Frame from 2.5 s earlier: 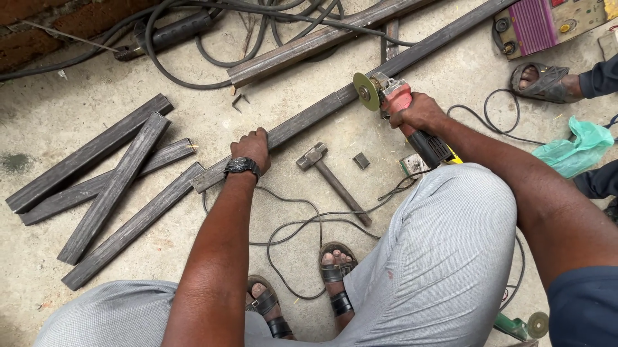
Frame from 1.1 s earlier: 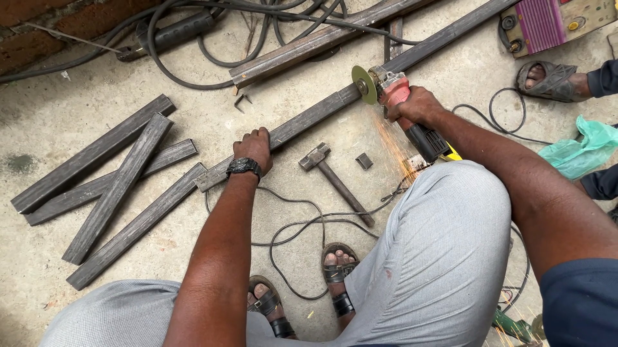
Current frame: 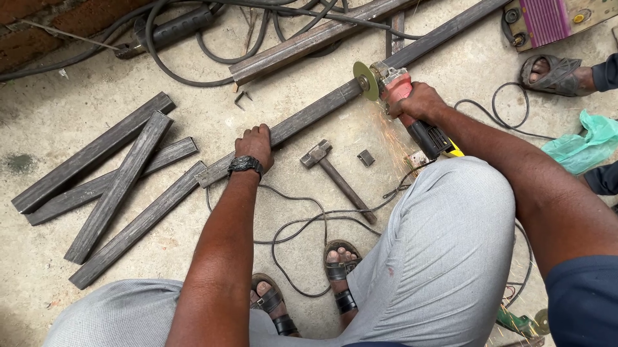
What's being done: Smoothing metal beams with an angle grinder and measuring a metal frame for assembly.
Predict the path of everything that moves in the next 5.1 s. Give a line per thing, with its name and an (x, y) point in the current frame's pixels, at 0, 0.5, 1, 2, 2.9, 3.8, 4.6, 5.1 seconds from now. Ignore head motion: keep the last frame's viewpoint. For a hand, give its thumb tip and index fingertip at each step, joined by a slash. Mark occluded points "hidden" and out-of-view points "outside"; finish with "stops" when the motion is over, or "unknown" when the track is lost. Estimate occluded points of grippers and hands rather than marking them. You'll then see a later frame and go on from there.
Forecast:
red angle grinder with green disc: (406, 109) (405, 110) (405, 107) (470, 196) (401, 154) (428, 134) (426, 138) (412, 123)
long square steel tube: (435, 39) (445, 33) (459, 22) (480, 15) (359, 115) (336, 107) (330, 107) (392, 61)
short steel tube with pale notched end: (273, 136) (274, 137) (275, 139) (389, 65) (230, 172) (272, 141) (271, 139) (264, 142)
left hand: (266, 155)/(262, 131) (264, 153)/(262, 131) (266, 152)/(267, 128) (388, 83)/(378, 62) (229, 194)/(221, 168) (263, 149)/(266, 135) (263, 143)/(267, 135) (255, 152)/(263, 139)
right hand: (393, 118)/(406, 100) (395, 118)/(410, 101) (396, 114)/(411, 97) (452, 201)/(459, 191) (386, 163)/(391, 147) (416, 142)/(421, 127) (413, 149)/(420, 129) (407, 138)/(418, 119)

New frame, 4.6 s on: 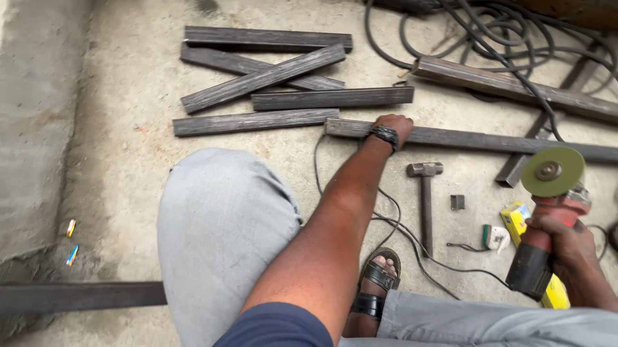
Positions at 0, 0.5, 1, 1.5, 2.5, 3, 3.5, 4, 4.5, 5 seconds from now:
red angle grinder with green disc: (548, 220) (536, 201) (509, 190) (506, 185) (509, 178) (507, 186) (503, 186) (502, 182) stops
long square steel tube: (492, 143) (583, 143) (561, 144) (553, 146) (523, 142) (566, 151) stops
short steel tube with pale notched end: (406, 134) (400, 132) (398, 135) (397, 136) (388, 132) (385, 135) stops
left hand: (397, 132)/(403, 129) (389, 135)/(400, 129) (386, 143)/(400, 130) (386, 144)/(400, 130) (369, 132)/(380, 126) (371, 143)/(382, 131) (371, 145)/(384, 130) stops
right hand: (535, 221)/(543, 210) (529, 210)/(538, 202) (499, 196)/(505, 188) (498, 190)/(507, 185) (495, 186)/(506, 184) (496, 196)/(508, 188) (492, 196)/(503, 189) (490, 192)/(504, 187) stops

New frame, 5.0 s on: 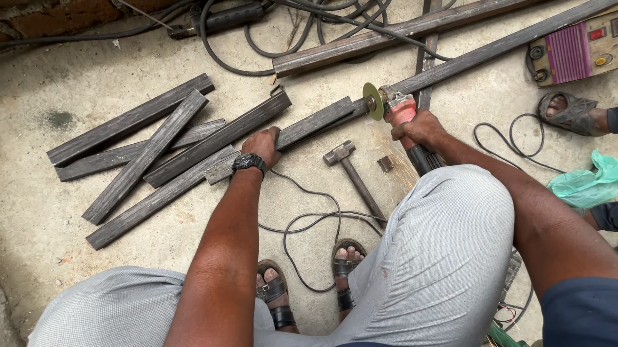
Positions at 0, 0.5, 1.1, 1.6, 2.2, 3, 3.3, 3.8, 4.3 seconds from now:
red angle grinder with green disc: (404, 123) (404, 123) (404, 123) (405, 123) (407, 127) (408, 130) (403, 117) (407, 121) (425, 129)
long square steel tube: (431, 76) (430, 76) (429, 77) (432, 78) (434, 78) (439, 78) (448, 72) (450, 124) (450, 124)
left hand: (275, 158)/(276, 136) (275, 158)/(276, 135) (276, 157)/(277, 136) (277, 156)/(277, 135) (277, 156)/(277, 135) (275, 157)/(277, 135) (275, 156)/(276, 134) (272, 155)/(277, 137) (389, 210)/(417, 192)
right hand: (396, 137)/(409, 126) (396, 137)/(409, 125) (397, 137)/(412, 125) (398, 138)/(411, 128) (400, 144)/(411, 131) (401, 145)/(412, 131) (396, 131)/(405, 122) (400, 136)/(410, 119) (419, 129)/(412, 128)

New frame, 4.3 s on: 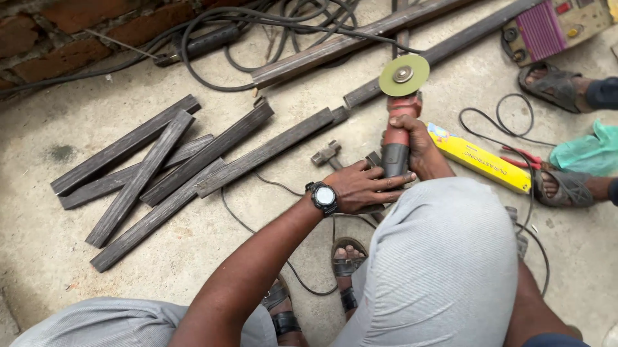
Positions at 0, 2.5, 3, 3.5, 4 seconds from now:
short steel tube with pale notched end: (266, 152) (280, 161) (280, 161) (273, 167) (278, 166)
short dark steel tube: (282, 149) (297, 158) (294, 159) (288, 165) (293, 163)
white and green tape measure: hidden (441, 187) (428, 177) (429, 183) (430, 178)
left hand: (377, 203)/(401, 182) (278, 182)/(268, 153) stops
right hand: (395, 122)/(390, 122) outside (432, 181)/(439, 173) (406, 196)/(403, 185) (414, 184)/(427, 170)

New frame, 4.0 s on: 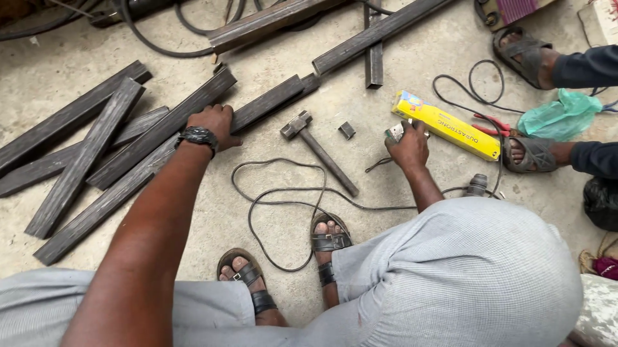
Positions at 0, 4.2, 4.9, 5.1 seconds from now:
white and green tape measure: (401, 132) outside outside outside
left hand: (239, 143)/(226, 112) outside outside outside
right hand: (385, 140)/(398, 125) outside outside outside

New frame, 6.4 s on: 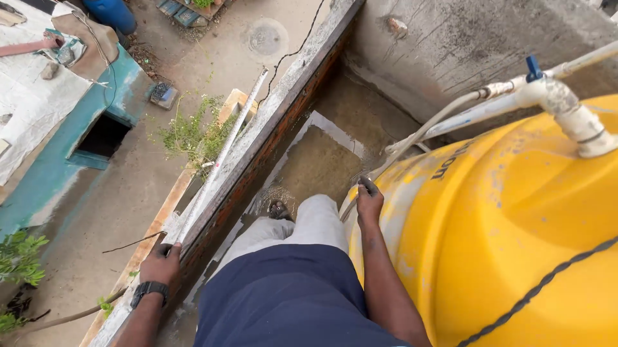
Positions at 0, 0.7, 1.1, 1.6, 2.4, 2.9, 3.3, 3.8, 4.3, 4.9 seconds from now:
white and green tape measure: (166, 251) (269, 90) (286, 70) (287, 72) (263, 81) (251, 110) (263, 100) (240, 133) (223, 164) (222, 163)
small white chalk stick: (361, 235) (369, 92) (366, 24) (353, 2) outside (319, 29) (292, 56) (301, 51) (295, 56) (283, 61)
left hand: (179, 244)/(172, 248) (275, 83)/(268, 91) (290, 65)/(284, 71) (292, 68)/(288, 73) (269, 75)/(264, 83) (257, 105)/(252, 112) (269, 100)/(265, 105) (245, 133)/(240, 136) (229, 163)/(224, 164) (228, 160)/(225, 161)
right hand: (361, 185)/(362, 177) (366, 87)/(369, 92) (366, 26)/(369, 24) (343, 19)/(344, 17) (340, 17)/(341, 14) (326, 17)/(321, 15) (297, 63)/(295, 61) (298, 68)/(298, 67) (298, 64)/(299, 63) (288, 71)/(285, 70)

